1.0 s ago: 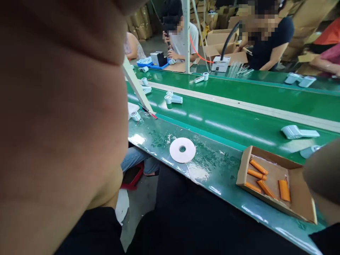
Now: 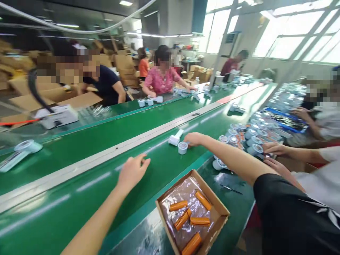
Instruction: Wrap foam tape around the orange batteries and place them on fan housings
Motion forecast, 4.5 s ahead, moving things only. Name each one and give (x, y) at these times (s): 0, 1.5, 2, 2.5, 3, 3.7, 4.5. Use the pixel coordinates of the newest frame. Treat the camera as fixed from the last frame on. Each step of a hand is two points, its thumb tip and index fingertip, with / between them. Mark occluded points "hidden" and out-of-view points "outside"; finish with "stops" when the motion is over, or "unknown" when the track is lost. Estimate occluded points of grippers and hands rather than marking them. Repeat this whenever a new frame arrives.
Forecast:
light blue fan housing: (176, 138) (134, 222) outside outside stops
light blue fan housing: (184, 147) (126, 250) outside hidden hidden hidden hidden
left hand: (148, 160)/(146, 156) outside unknown
right hand: (190, 141)/(190, 136) outside unknown

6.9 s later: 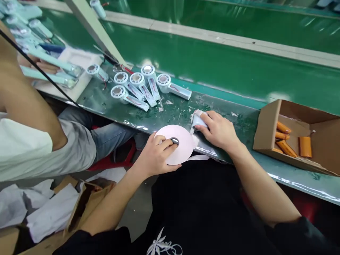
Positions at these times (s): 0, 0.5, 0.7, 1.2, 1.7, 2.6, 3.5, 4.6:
white foam tape roll: (174, 144) (184, 144) (185, 143) (173, 138) (187, 116) (218, 128) (193, 135) (193, 135)
light blue fan housing: (200, 120) (208, 117) (207, 113) (205, 105) (218, 97) (218, 97) (218, 101) (227, 100)
orange battery: hidden hidden hidden hidden (301, 113) outside outside (266, 85)
left hand: (180, 165)/(179, 146) (178, 165)/(178, 148) (178, 165)/(177, 148) (180, 152)/(169, 136) (192, 130)/(197, 117) (220, 138)/(236, 132) (220, 104)/(223, 95) (219, 102)/(217, 103)
right hand: (197, 126)/(197, 113) (203, 116)/(201, 108) unknown

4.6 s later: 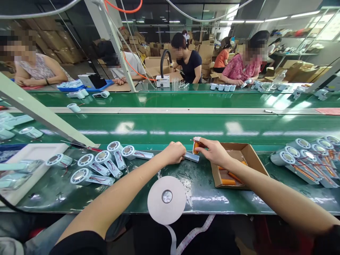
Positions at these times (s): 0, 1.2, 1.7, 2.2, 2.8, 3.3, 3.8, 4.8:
white foam tape roll: (166, 199) (166, 199) (166, 199) (166, 199) (166, 199) (166, 199) (165, 195) (179, 182)
orange battery: (197, 146) (189, 157) (188, 156) (188, 156) (190, 153) (191, 152) stops
orange battery: hidden hidden hidden hidden hidden hidden (249, 177) (236, 153)
left hand: (182, 157)/(181, 158) (186, 146)/(187, 147) (186, 146)/(187, 147) (187, 146)/(187, 146) (188, 147)/(188, 146) (188, 143)/(188, 142) (158, 219)/(164, 200) (168, 195)/(181, 186)
right hand: (197, 149)/(193, 142) (191, 161)/(189, 155) (190, 160)/(192, 160) (190, 158)/(191, 158) (188, 156)/(191, 157) (191, 157)/(193, 157) (191, 227)/(189, 212) (229, 159)/(228, 149)

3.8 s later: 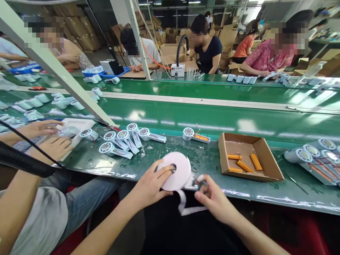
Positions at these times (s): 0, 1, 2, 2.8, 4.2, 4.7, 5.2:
white foam tape roll: (173, 171) (188, 161) (172, 172) (172, 172) (172, 172) (174, 175) (172, 153)
light blue fan housing: (151, 135) (151, 135) (154, 137) (160, 137) (157, 137) (172, 141) (192, 146)
orange battery: (256, 161) (246, 139) (256, 148) (164, 128) (161, 137) (180, 143) (200, 149)
left hand: (167, 188)/(173, 174) (177, 170)/(190, 163) (154, 139)/(155, 137) (153, 140)/(157, 139) (162, 134)/(159, 135) (175, 173)/(174, 159) (170, 166)/(174, 156)
right hand: (196, 194)/(195, 186) (238, 144)/(238, 136) (255, 150)/(264, 139) (163, 129)/(163, 124) (162, 143)/(163, 140) (176, 146)/(179, 145) (193, 196)/(188, 183)

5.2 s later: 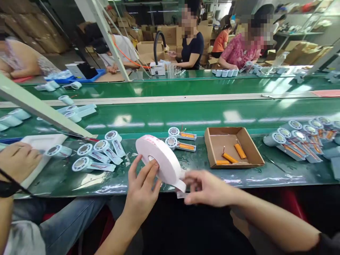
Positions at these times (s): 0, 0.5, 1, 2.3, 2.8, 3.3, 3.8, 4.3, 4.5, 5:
white foam tape roll: (158, 160) (181, 156) (177, 165) (152, 190) (151, 194) (151, 194) (151, 194) (151, 194) (151, 194) (150, 187)
light blue fan housing: (115, 142) (115, 142) (115, 142) (115, 142) (125, 137) (126, 140) (131, 143) (134, 146) (134, 143) (172, 157)
orange battery: (229, 158) (228, 155) (225, 155) hidden hidden (135, 130) (135, 141) (134, 144) (136, 142) hidden
left hand: (156, 175)/(158, 164) (176, 171)/(182, 159) (166, 178)/(177, 169) (146, 199)/(150, 182) (124, 141)/(127, 140) (122, 143)/(125, 143) (131, 146)/(132, 144) unknown
right hand: (180, 205)/(176, 190) (229, 160)/(235, 157) (222, 149)/(221, 147) unknown

